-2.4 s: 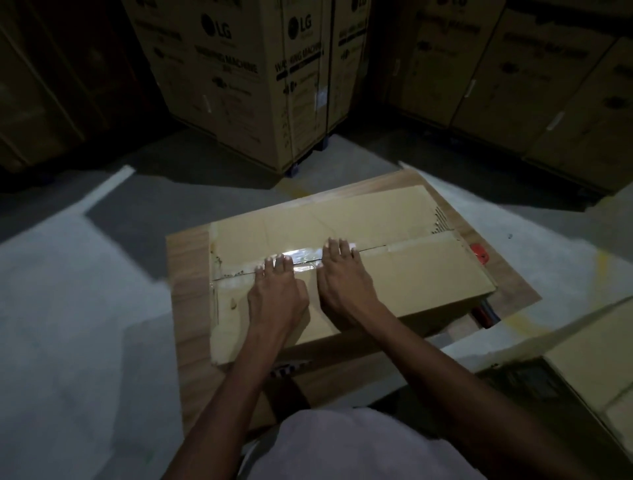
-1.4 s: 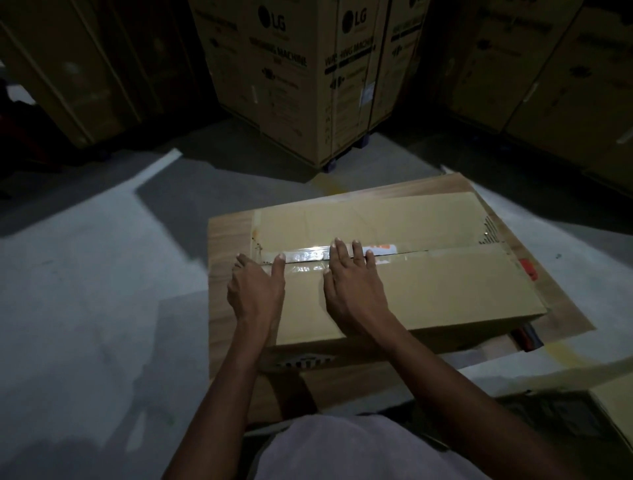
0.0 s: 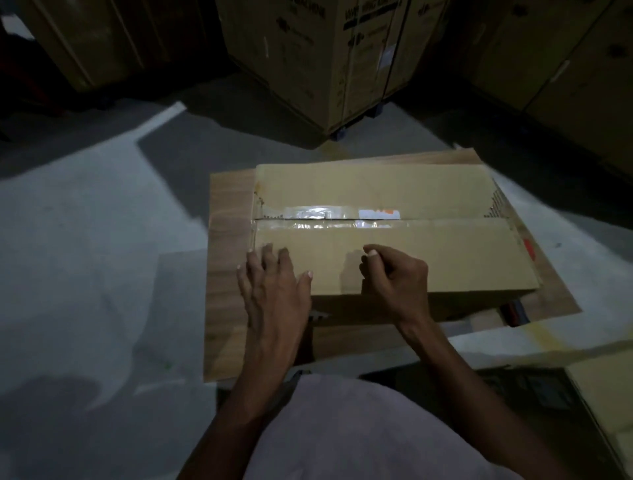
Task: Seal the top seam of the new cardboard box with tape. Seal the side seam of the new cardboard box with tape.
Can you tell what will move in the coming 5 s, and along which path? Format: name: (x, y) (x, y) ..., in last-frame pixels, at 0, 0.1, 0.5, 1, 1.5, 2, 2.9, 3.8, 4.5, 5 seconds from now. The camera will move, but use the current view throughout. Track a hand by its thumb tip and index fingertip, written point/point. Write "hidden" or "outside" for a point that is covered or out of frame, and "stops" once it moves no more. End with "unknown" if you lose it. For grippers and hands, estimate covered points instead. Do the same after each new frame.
long cardboard box with torn white label: (384, 233) (382, 233) (359, 237) (345, 236) (345, 231) (346, 231) (350, 235) stops
red tape dispenser with clear tape roll: (529, 250) (529, 250) (529, 250) (517, 259) (519, 254) (583, 211) (553, 174) (556, 153) (568, 137) (558, 151)
left hand: (308, 269)/(283, 247) (326, 272)/(306, 250) (451, 287)/(440, 267) (520, 291)/(502, 257) (522, 271)/(502, 236) (523, 250)/(499, 225) (510, 134)/(508, 154) (484, 145)/(496, 148) (498, 131)/(501, 139) (496, 135)/(486, 140)
right hand: (374, 253)/(366, 247) (392, 261)/(384, 253) (526, 277)/(515, 268) (511, 293)/(516, 290) (510, 288)/(516, 289) (571, 244)/(570, 259) (538, 212)/(527, 223) (542, 188)/(534, 207) (554, 168)/(544, 187) (542, 177)/(532, 192)

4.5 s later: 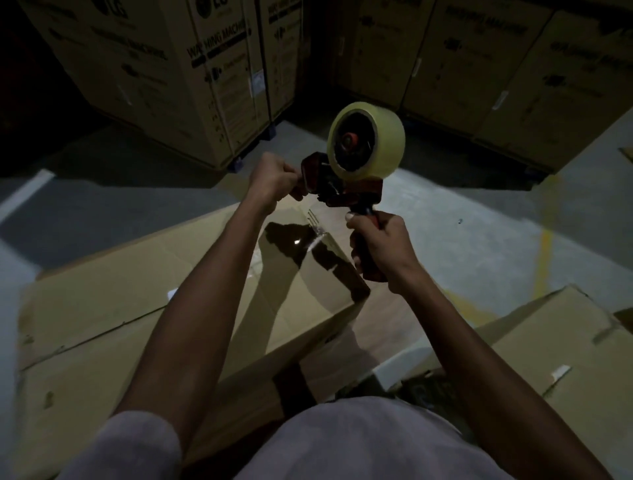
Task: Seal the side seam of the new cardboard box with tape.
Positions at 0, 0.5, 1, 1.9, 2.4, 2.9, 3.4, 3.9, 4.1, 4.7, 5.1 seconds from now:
red tape dispenser with clear tape roll: (356, 176) (358, 188) (349, 193) (345, 192) (351, 206) (348, 206) (349, 207) (347, 208) (358, 218) (363, 226) (360, 227)
left hand: (302, 176)/(306, 184) (310, 177)/(303, 182) (306, 185)/(296, 192) (302, 185)/(283, 184) (291, 179)/(274, 182) (303, 197)/(301, 192) (303, 198)/(299, 196) (303, 196)/(301, 196) (304, 200)/(301, 197) (308, 212)/(303, 226) (308, 207)/(302, 219)
right hand: (350, 214)/(351, 232) (350, 220)/(348, 236) (341, 223)/(339, 237) (340, 220)/(339, 237) (352, 240)/(358, 259) (351, 239)/(357, 258) (353, 240)/(358, 258) (350, 242)/(359, 260) (360, 253)/(368, 272) (360, 263)/(363, 283) (360, 264)/(366, 284)

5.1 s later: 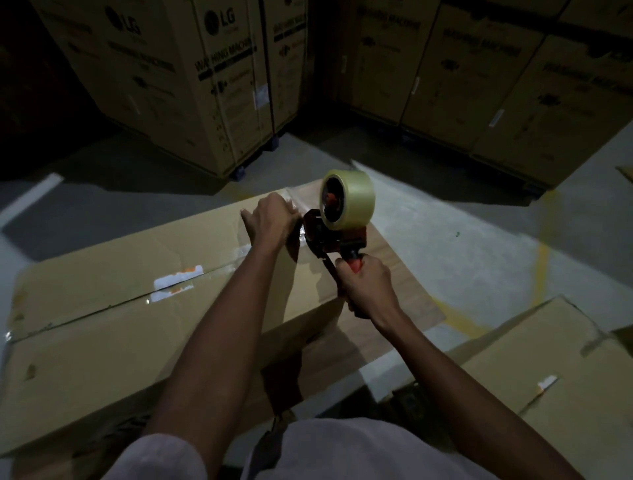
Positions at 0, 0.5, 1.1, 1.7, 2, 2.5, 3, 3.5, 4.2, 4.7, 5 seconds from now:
red tape dispenser with clear tape roll: (341, 226) (350, 237) (352, 238) (361, 252) (360, 253) (359, 252) (356, 250) (361, 271) (370, 270) (377, 286) (380, 288)
left hand: (295, 208)/(288, 218) (299, 209)/(290, 216) (304, 222)/(300, 223) (303, 223)/(298, 222) (304, 225)/(301, 221) (309, 232)/(305, 231) (309, 230)/(296, 234) (312, 232)/(303, 232) (318, 243)/(310, 243) (322, 245)/(311, 240) (327, 250)/(319, 243)
right hand: (340, 261)/(347, 281) (351, 275)/(357, 289) (353, 281)/(357, 295) (363, 293)/(368, 303) (363, 293)/(367, 304) (361, 292)/(367, 302) (364, 292)/(368, 301) (368, 313)/(373, 319) (373, 317)/(379, 329) (383, 332)/(387, 339) (384, 336)/(389, 345)

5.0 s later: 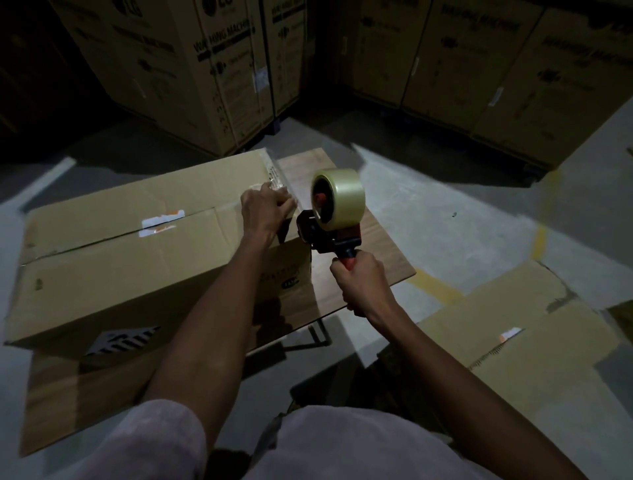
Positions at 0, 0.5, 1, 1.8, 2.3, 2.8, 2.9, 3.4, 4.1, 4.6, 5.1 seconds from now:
red tape dispenser with clear tape roll: (333, 223) (335, 225) (343, 241) (345, 247) (331, 250) (323, 243) (321, 244) (325, 239) (349, 255) (359, 247) (365, 211)
left hand: (294, 197)/(288, 193) (293, 207)/(279, 201) (295, 208)/(288, 206) (307, 221)/(291, 205) (292, 212)/(293, 206) (292, 209)/(293, 209) (290, 210)/(292, 212) (289, 208)/(290, 211) (294, 211)/(290, 206) (314, 237)/(291, 205) (314, 232)/(286, 205)
right hand: (336, 264)/(341, 273) (337, 263)/(341, 273) (347, 279)/(352, 288) (354, 287)/(360, 297) (341, 288)/(347, 291) (342, 283)/(349, 286) (340, 284)/(348, 286) (351, 281)/(358, 286) (353, 297)/(361, 306) (369, 274)/(360, 300) (364, 239)/(365, 253)

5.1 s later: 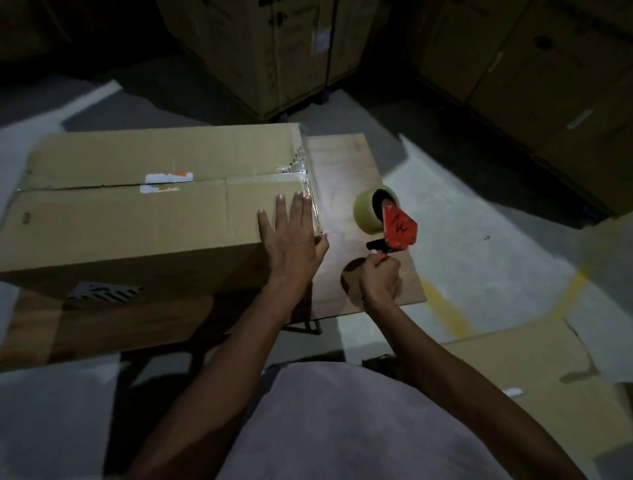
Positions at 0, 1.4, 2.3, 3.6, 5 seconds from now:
long cardboard box with torn white label: (166, 206) (161, 196) (161, 191) (166, 191) (161, 196)
red tape dispenser with clear tape roll: (389, 226) (340, 209) stops
left hand: (326, 234)/(303, 196) (317, 234)/(309, 194) (272, 181)/(261, 159) (272, 179)/(261, 158) (269, 176)/(260, 158)
right hand: (379, 253)/(377, 266) (341, 222)/(333, 226) (302, 172)/(342, 156) (279, 124)/(296, 120) (332, 213)/(330, 211)

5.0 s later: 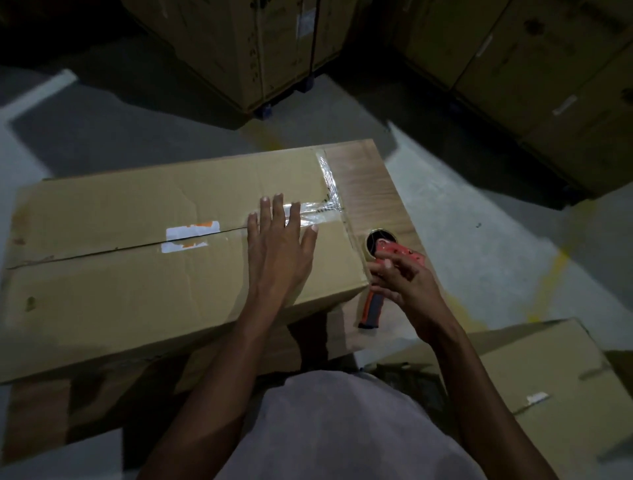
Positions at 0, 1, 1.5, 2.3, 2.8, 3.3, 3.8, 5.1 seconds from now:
right hand: (383, 262)/(376, 255) (370, 280)/(370, 265) (369, 271)/(364, 263) (366, 271)/(368, 266) (365, 269)/(370, 295) (364, 271)/(372, 253) (367, 273)/(364, 289) (320, 157)/(319, 167)

